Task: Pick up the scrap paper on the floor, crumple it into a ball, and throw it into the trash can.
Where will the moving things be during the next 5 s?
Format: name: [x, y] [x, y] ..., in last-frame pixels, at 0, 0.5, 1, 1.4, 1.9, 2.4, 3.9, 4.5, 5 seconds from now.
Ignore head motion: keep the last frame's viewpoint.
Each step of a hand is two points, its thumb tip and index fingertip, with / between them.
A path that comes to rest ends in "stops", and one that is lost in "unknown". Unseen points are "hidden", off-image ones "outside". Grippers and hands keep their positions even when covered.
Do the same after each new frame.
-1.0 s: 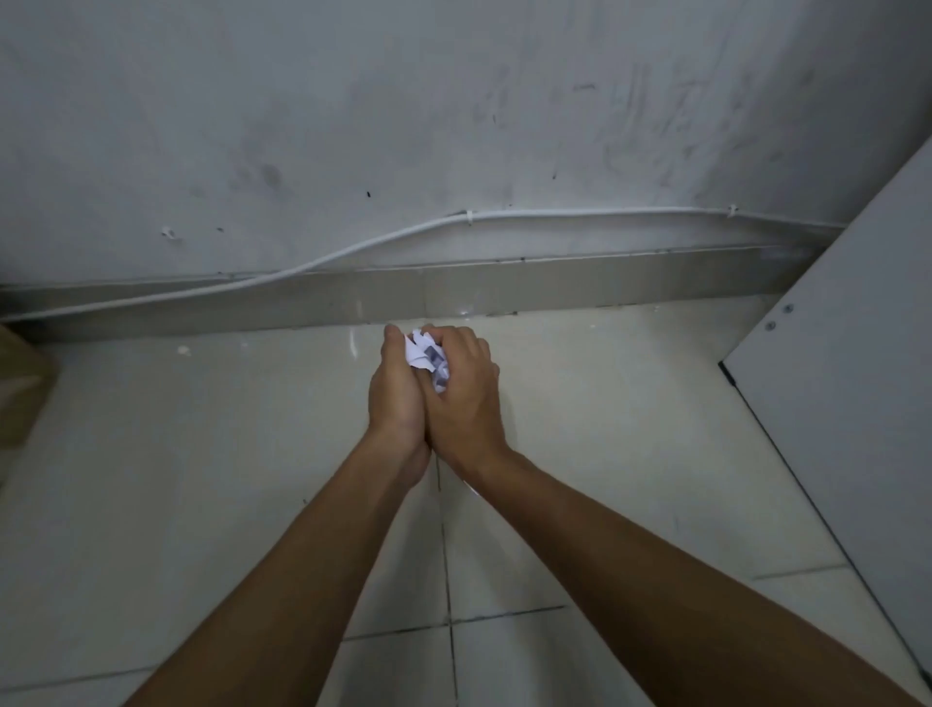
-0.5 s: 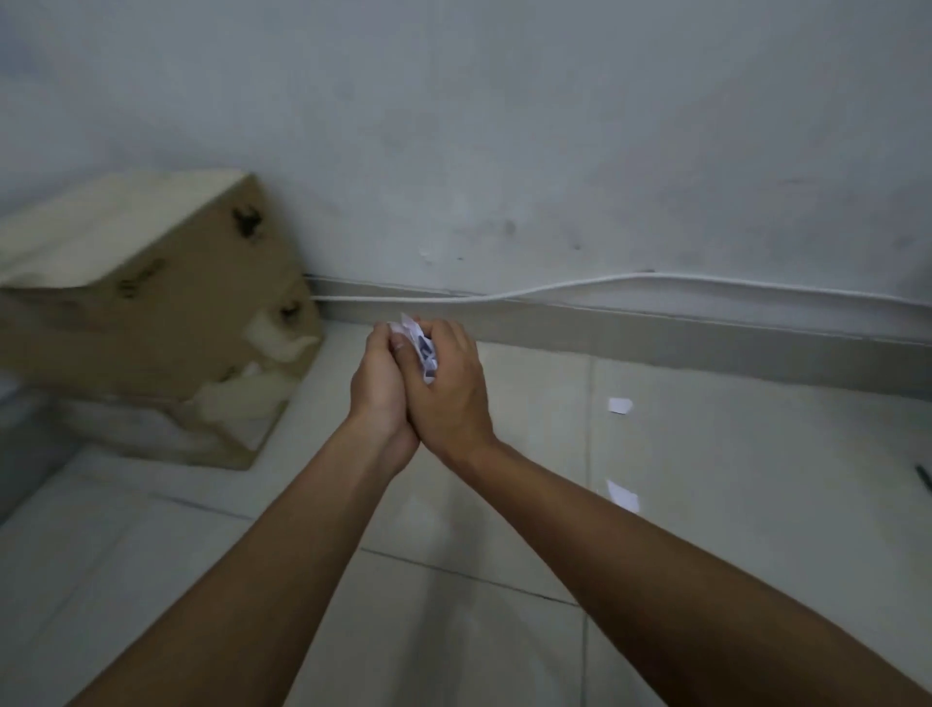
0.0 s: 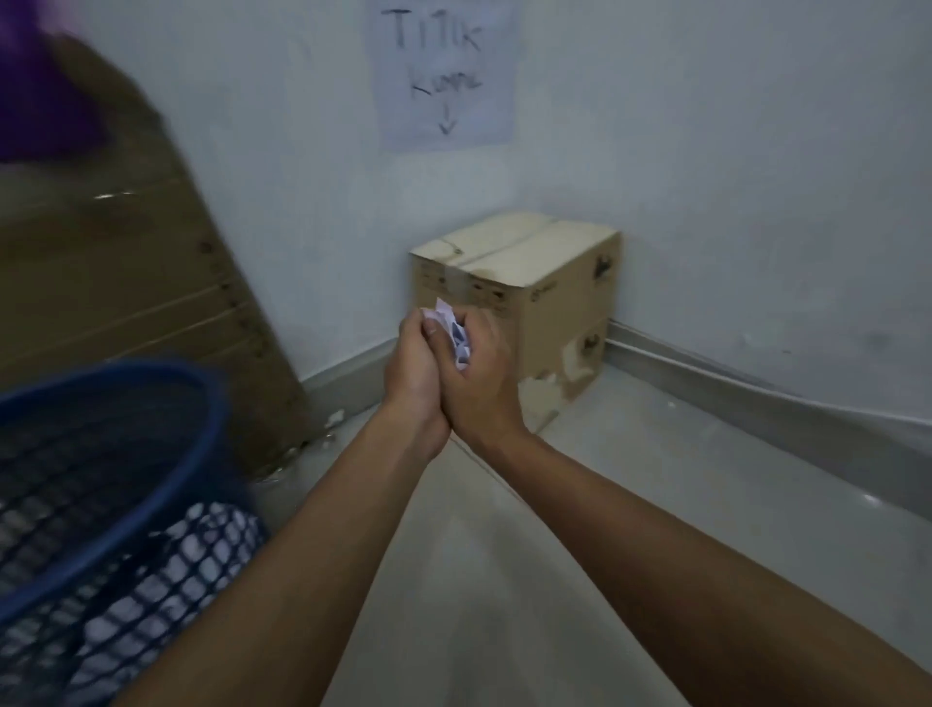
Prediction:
crumpled wad of paper scraps: [453, 332] [8, 312] hidden hidden hidden hidden hidden hidden hidden
small white paper scrap: outside outside outside outside outside outside [912, 671] [712, 520] [383, 400]
longer white paper scrap: outside outside outside outside outside outside hidden [709, 522] [385, 401]
left hand: [435, 314]/[460, 326] outside/[40, 307] outside/[30, 359] [28, 436]/[28, 360] [278, 348]/[301, 334] [616, 466]/[638, 462] [818, 653]/[846, 643] [624, 511]/[643, 503] [363, 419]/[378, 400]
right hand: [434, 321]/[440, 338] outside [26, 413]/[63, 372] [111, 386]/[103, 401] [320, 337]/[315, 350] [633, 445]/[621, 452] outside/[875, 674] [695, 518]/[688, 507] [383, 393]/[376, 389]

